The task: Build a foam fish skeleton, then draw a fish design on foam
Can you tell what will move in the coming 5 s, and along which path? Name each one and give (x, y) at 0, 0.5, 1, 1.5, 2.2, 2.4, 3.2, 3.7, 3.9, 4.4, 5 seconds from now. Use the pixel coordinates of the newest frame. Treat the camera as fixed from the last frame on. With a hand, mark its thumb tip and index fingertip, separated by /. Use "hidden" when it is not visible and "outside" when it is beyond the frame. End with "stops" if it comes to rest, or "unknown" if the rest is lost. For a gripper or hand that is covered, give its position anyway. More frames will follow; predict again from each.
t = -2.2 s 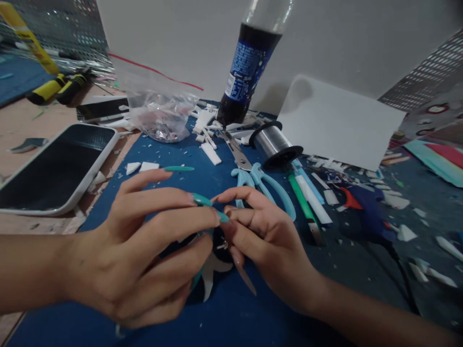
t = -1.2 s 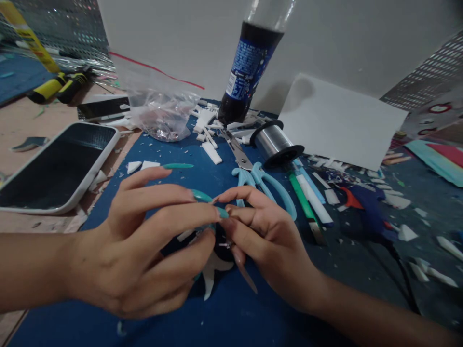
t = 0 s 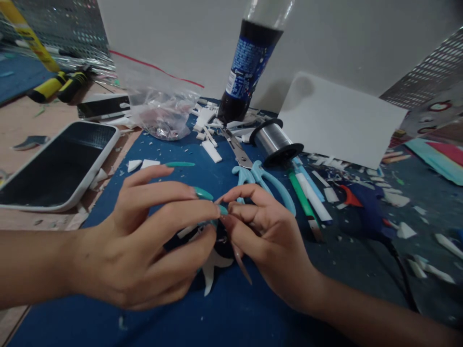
left hand: (189, 251)/(208, 237) (189, 247)/(206, 232) (190, 248)/(207, 234) (188, 247)/(206, 232) (188, 245)/(207, 230) (189, 245)/(208, 231) (189, 246)/(208, 229) (190, 242)/(207, 231) stops
right hand: (213, 214)/(229, 230) (214, 209)/(240, 243) unknown

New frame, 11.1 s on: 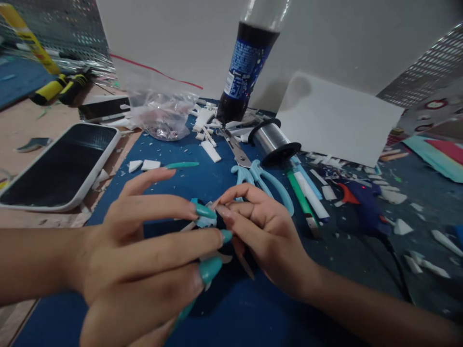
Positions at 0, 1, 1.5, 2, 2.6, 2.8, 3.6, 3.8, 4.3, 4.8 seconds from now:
white foam fish skeleton: (205, 236) (206, 248) (205, 252) (195, 243) (190, 224) (190, 224) (189, 225) stops
right hand: (216, 207)/(221, 208) (209, 209)/(216, 200) (214, 211)/(218, 200) (234, 190)/(233, 190) (238, 187)/(237, 190) (237, 187)/(236, 190) (237, 189)/(234, 192) (234, 190)/(232, 194) (197, 311)/(177, 293) unknown

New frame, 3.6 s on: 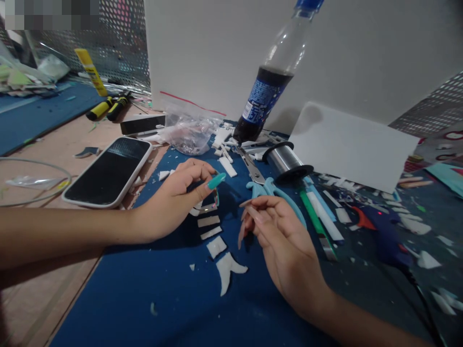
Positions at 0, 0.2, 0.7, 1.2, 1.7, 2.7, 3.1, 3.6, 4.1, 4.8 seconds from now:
white foam fish skeleton: (211, 232) (211, 232) (212, 235) (210, 236) (211, 237) (217, 224) (216, 209) (211, 207) (212, 199) (236, 218)
left hand: (214, 180)/(207, 195) (215, 177)/(208, 198) (214, 180)/(209, 195) (209, 175)/(204, 192) (215, 178)/(209, 198) (201, 159)/(197, 187) (205, 163)/(201, 186) (177, 148)/(190, 153) (197, 166)/(203, 162) (240, 224)/(252, 218)
right hand: (254, 204)/(251, 207) (252, 205)/(249, 208) (222, 307)/(212, 284) outside (209, 282)/(236, 271) (246, 256)/(245, 274) (246, 237)/(251, 263) (250, 199)/(266, 222) (245, 167)/(253, 187) (241, 202)/(242, 217)

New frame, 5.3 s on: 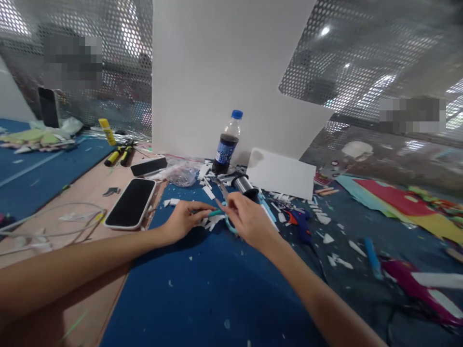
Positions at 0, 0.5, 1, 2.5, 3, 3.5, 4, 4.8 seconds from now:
white foam fish skeleton: (212, 219) (199, 213) (195, 215) (201, 213) stops
light blue scissors: (229, 204) (232, 203) (239, 209) (240, 214) (237, 221) stops
left hand: (211, 210)/(215, 210) (199, 190)/(198, 195) (198, 190)/(203, 192) (201, 197)/(201, 188) (198, 198)/(199, 185) (200, 199)/(203, 189) (202, 193)/(205, 191) (199, 190)/(200, 193)
right hand: (225, 204)/(226, 206) (234, 220)/(242, 217) (241, 216)/(242, 221) (238, 220)/(247, 227) (240, 228)/(244, 229) (237, 229)/(243, 230) (244, 225)/(245, 226) (246, 220)/(245, 219)

